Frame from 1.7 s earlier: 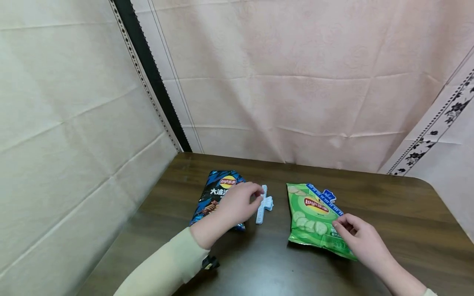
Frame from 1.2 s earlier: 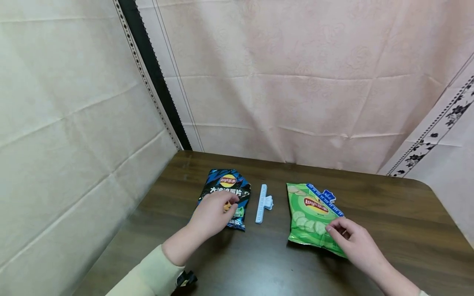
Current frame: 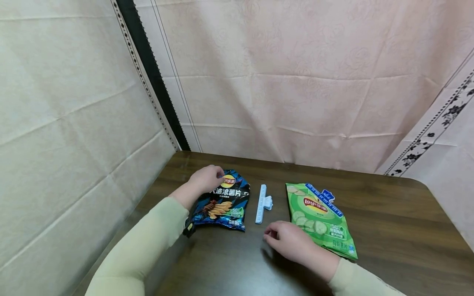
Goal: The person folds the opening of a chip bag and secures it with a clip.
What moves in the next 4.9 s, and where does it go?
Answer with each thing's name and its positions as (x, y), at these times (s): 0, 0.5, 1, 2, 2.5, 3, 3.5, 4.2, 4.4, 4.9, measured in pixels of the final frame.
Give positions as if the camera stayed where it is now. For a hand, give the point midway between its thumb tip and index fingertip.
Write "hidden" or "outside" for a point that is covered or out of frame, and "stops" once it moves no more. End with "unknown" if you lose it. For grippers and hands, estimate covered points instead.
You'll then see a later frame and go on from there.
black and blue chip bag: (221, 201) (221, 201) (221, 199) (221, 200) (221, 198) (220, 198) (221, 199) (224, 195) (225, 193) (223, 191)
left hand: (223, 178) (218, 173) (215, 171) (214, 167) (215, 160) (212, 159) (221, 165) (225, 161) (226, 159) (220, 159)
right hand: (262, 237) (246, 231) (242, 231) (242, 234) (243, 236) (246, 236) unknown

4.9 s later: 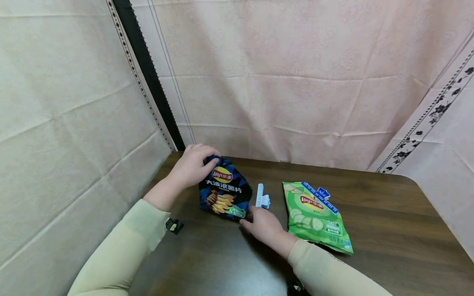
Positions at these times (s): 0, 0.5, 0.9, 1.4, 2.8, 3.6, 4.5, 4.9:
right hand: (243, 221) (243, 220) (245, 219) (247, 195) (251, 191) stops

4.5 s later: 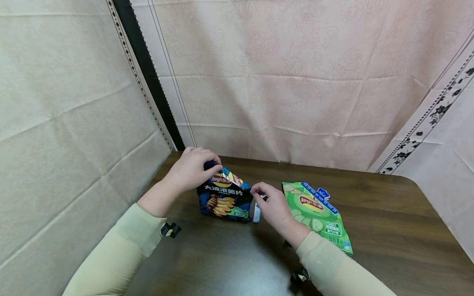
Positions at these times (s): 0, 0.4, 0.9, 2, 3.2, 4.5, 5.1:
light blue bag clip: (258, 207) (258, 207) (258, 207) (258, 207) (259, 202) (261, 203) (260, 192)
right hand: (250, 193) (250, 192) (246, 191) (254, 188) (263, 203) (261, 193) (262, 188)

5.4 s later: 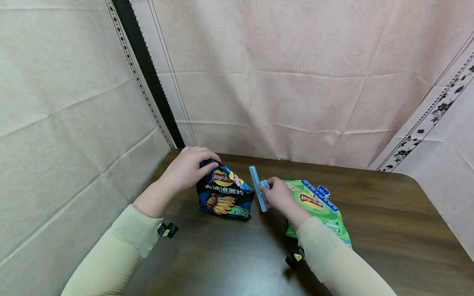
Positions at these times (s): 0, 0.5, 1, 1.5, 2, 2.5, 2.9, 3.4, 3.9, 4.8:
light blue bag clip: (260, 188) (260, 185) (259, 185) (259, 185) (255, 189) (252, 189) (248, 187) (244, 186) stops
right hand: (261, 186) (262, 183) (263, 183) (263, 183) (258, 187) (253, 188) (250, 186) (245, 184) stops

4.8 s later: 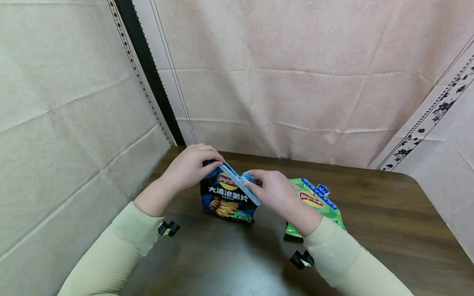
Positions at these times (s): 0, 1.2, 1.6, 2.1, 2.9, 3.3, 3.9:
black and blue chip bag: (227, 194) (225, 191) (224, 191) (224, 190) (228, 191) (232, 196) (232, 204)
left hand: (221, 164) (218, 160) (218, 159) (218, 159) (223, 153) (229, 156) (231, 170)
right hand: (243, 180) (246, 190) (247, 212) (245, 222) (249, 223) (253, 228) (254, 228)

